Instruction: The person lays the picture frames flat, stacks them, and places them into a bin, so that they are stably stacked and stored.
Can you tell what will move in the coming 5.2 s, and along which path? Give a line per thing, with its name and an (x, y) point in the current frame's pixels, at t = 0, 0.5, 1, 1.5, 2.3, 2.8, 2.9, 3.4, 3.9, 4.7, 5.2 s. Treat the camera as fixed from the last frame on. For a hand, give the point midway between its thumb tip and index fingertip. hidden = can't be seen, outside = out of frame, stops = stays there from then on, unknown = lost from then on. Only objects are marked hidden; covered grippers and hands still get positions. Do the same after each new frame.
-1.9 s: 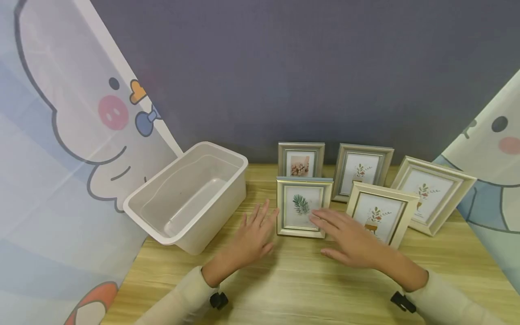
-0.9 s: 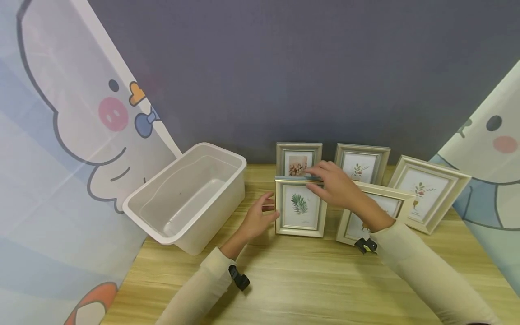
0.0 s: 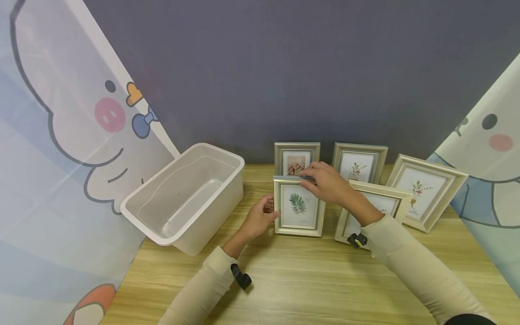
silver picture frame with green leaf print: (299, 207) (299, 205) (298, 203) (295, 202) (286, 206) (283, 209) (284, 209) (286, 208) (293, 207) (294, 210) (294, 212)
left hand: (278, 207) (277, 206) (276, 202) (271, 195) (275, 189) (282, 195) (283, 195) (279, 193) (260, 192) (258, 184) (258, 185)
right hand: (300, 180) (301, 178) (303, 175) (311, 177) (314, 195) (315, 215) (316, 217) (318, 214) (329, 215) (333, 219) (333, 220)

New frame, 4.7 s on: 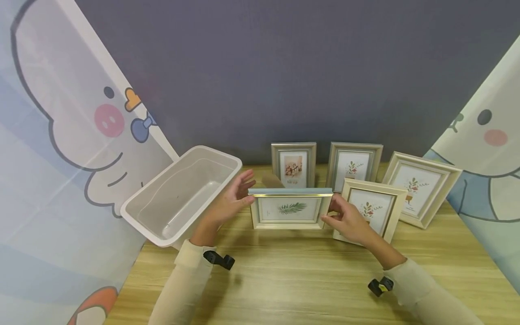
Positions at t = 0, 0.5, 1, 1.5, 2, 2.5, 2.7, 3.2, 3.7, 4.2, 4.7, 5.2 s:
silver picture frame with green leaf print: (289, 209) (289, 211) (289, 210) (289, 210) (287, 209) (286, 212) (285, 216) (285, 227) (283, 237) (283, 243) stops
left hand: (254, 184) (253, 185) (253, 184) (253, 189) (252, 194) (252, 195) (252, 196) (253, 204) (253, 215) (256, 221) stops
right hand: (329, 217) (329, 218) (327, 217) (326, 216) (324, 215) (321, 216) (320, 218) (319, 224) (317, 232) (317, 240) stops

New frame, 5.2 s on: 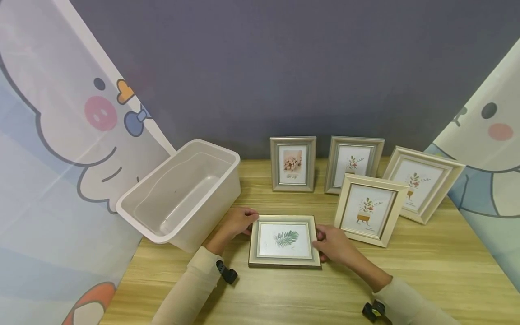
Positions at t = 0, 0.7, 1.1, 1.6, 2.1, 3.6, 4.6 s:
left hand: (257, 219) (257, 220) (257, 216) (273, 211) (297, 213) (342, 210) (344, 211)
right hand: (314, 239) (314, 239) (316, 236) (321, 221) (345, 197) (362, 180) (363, 179)

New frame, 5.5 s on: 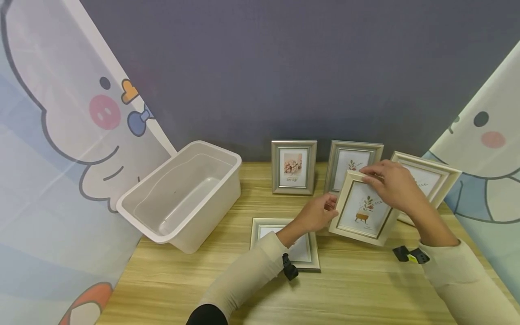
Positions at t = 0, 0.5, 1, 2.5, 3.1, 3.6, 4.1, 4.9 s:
cream picture frame with deer print: (366, 209) (358, 206) (345, 204) (307, 211) (311, 207) (311, 210) stops
left hand: (343, 209) (335, 205) (326, 198) (303, 195) (287, 183) (278, 181) (277, 183) (274, 181)
right hand: (366, 176) (367, 174) (369, 175) (343, 208) (351, 205) (350, 209) stops

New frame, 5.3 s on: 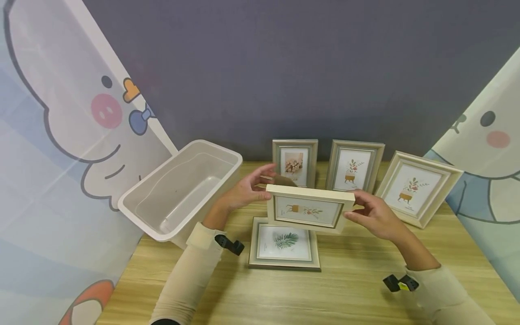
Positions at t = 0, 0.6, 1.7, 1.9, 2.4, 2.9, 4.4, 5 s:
cream picture frame with deer print: (307, 209) (306, 209) (296, 225) (292, 229) (289, 237) (288, 240) stops
left hand: (274, 180) (273, 184) (264, 199) (262, 204) (259, 215) (259, 220) (257, 221) (262, 196)
right hand: (347, 209) (345, 208) (331, 210) (327, 215) (321, 223) (318, 227) (314, 228) (317, 202)

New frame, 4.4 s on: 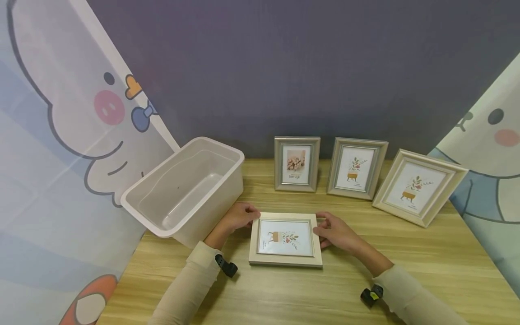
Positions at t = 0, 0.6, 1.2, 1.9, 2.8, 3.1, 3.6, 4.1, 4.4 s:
left hand: (258, 218) (264, 193) (270, 168) (276, 161) stops
right hand: (316, 226) (319, 200) (316, 150) (308, 135) (308, 134) (309, 132) (311, 127) (313, 132) (316, 141)

